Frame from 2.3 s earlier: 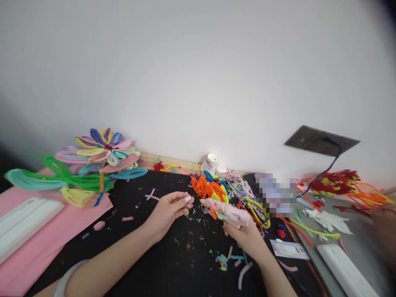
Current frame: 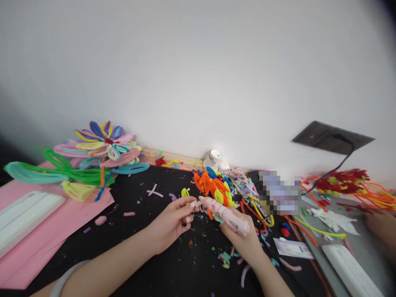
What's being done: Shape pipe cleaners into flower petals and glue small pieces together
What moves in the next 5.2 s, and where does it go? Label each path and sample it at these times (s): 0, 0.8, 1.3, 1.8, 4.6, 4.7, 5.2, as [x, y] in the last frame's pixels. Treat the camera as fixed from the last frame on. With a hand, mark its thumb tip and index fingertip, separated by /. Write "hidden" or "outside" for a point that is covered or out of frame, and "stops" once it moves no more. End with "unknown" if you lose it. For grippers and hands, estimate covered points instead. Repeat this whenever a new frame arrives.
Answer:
pink hot glue gun: [226, 216] [226, 215] [226, 216] [226, 216] [249, 211] [233, 220] [217, 232]
small pink pipe cleaner piece: [197, 205] [199, 205] [198, 204] [198, 204] [191, 194] stops
left hand: [202, 203]/[197, 202] [204, 210]/[203, 207] [194, 206]/[200, 208] [193, 204]/[199, 212] [188, 197]/[193, 200] stops
right hand: [221, 222]/[217, 222] [221, 220]/[219, 223] [221, 223]/[220, 224] [222, 223]/[219, 223] [242, 215]/[239, 210] [233, 224]/[227, 216] [234, 242]/[219, 222]

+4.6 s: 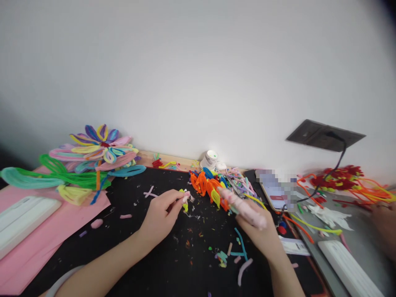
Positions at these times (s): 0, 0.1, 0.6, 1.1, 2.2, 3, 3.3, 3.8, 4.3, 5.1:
pink hot glue gun: [244, 210] [228, 219] [214, 231] stops
small pink pipe cleaner piece: [187, 195] [187, 195] [187, 195] [196, 209] [193, 206] [193, 203] [192, 201] [180, 186] [175, 182] [184, 194]
left hand: [184, 197]/[189, 201] [184, 197]/[188, 201] [184, 198]/[188, 203] [192, 209]/[196, 217] [191, 206]/[194, 216] [190, 204]/[194, 211] [190, 203]/[193, 210] [183, 188]/[183, 191] [177, 184]/[177, 186] [183, 197]/[186, 199]
right hand: [237, 213]/[235, 209] [229, 222]/[223, 216] [231, 241]/[216, 221] [218, 216]/[213, 211] [215, 210]/[215, 213] [242, 196]/[243, 196] [263, 190]/[262, 191] [351, 195]/[356, 198] [354, 224]/[356, 229] [310, 226]/[300, 224]

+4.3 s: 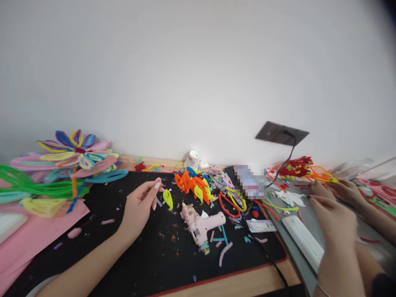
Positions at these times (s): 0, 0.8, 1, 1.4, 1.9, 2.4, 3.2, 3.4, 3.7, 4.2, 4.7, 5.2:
small pink pipe cleaner piece: [158, 181] [167, 191] [168, 192] [171, 193] [172, 195] [172, 195] [173, 195] [173, 196] [173, 197] [171, 195] [171, 193] [169, 192]
left hand: [161, 182]/[161, 185] [167, 193]/[170, 196] [168, 194]/[171, 198] [170, 196]/[174, 201] [171, 197]/[174, 202] [171, 197]/[174, 202] [171, 197]/[175, 202] [171, 197]/[174, 203] [171, 198]/[174, 204] [170, 195]/[173, 203] [170, 195]/[173, 201] [169, 193]/[172, 196]
right hand: [304, 200]/[305, 204] [276, 207]/[270, 207] [274, 212]/[264, 210] [280, 212]/[270, 208] [277, 209]/[271, 202] [273, 209]/[266, 204] [282, 204]/[276, 199] [263, 198]/[259, 194] [200, 203]/[195, 195] [208, 191]/[211, 206] [231, 183]/[230, 193] [246, 180]/[244, 188]

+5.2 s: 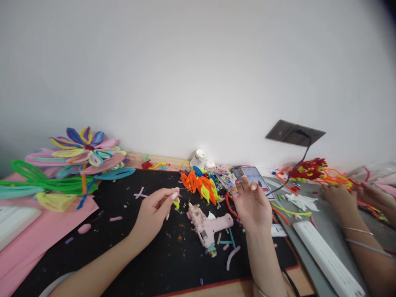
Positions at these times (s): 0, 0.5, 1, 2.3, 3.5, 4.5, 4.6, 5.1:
right hand: [257, 183]/[255, 191] [258, 183]/[255, 190] [267, 183]/[260, 170] [255, 191]/[253, 207] [241, 192]/[227, 176] unknown

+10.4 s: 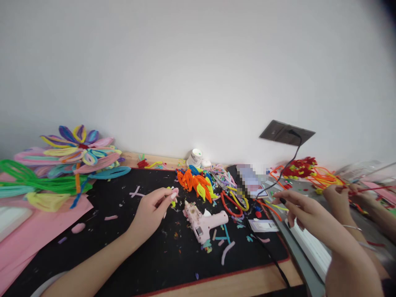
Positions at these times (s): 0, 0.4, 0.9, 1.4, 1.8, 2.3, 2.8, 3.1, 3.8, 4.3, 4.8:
small pink pipe cleaner piece: [176, 191] [184, 200] [229, 215] [240, 216] [233, 214] [233, 218] [191, 203] [174, 190] [155, 179] [148, 176] [147, 176]
left hand: [175, 193]/[178, 198] [184, 200]/[186, 209] [236, 221]/[233, 224] [247, 221]/[244, 225] [238, 218]/[235, 222] [238, 223]/[234, 229] [193, 203]/[194, 211] [176, 190]/[177, 196] [159, 181]/[158, 188] [149, 176]/[151, 182] [147, 178]/[151, 181]
right hand: [278, 200]/[273, 198] [242, 194]/[240, 193] [229, 200]/[225, 199] [263, 202]/[260, 202] [315, 193]/[314, 192] [250, 208]/[249, 216] [292, 218]/[275, 210] [308, 201]/[301, 198] [276, 199]/[272, 193] [173, 196]/[170, 199] [170, 195]/[164, 198]

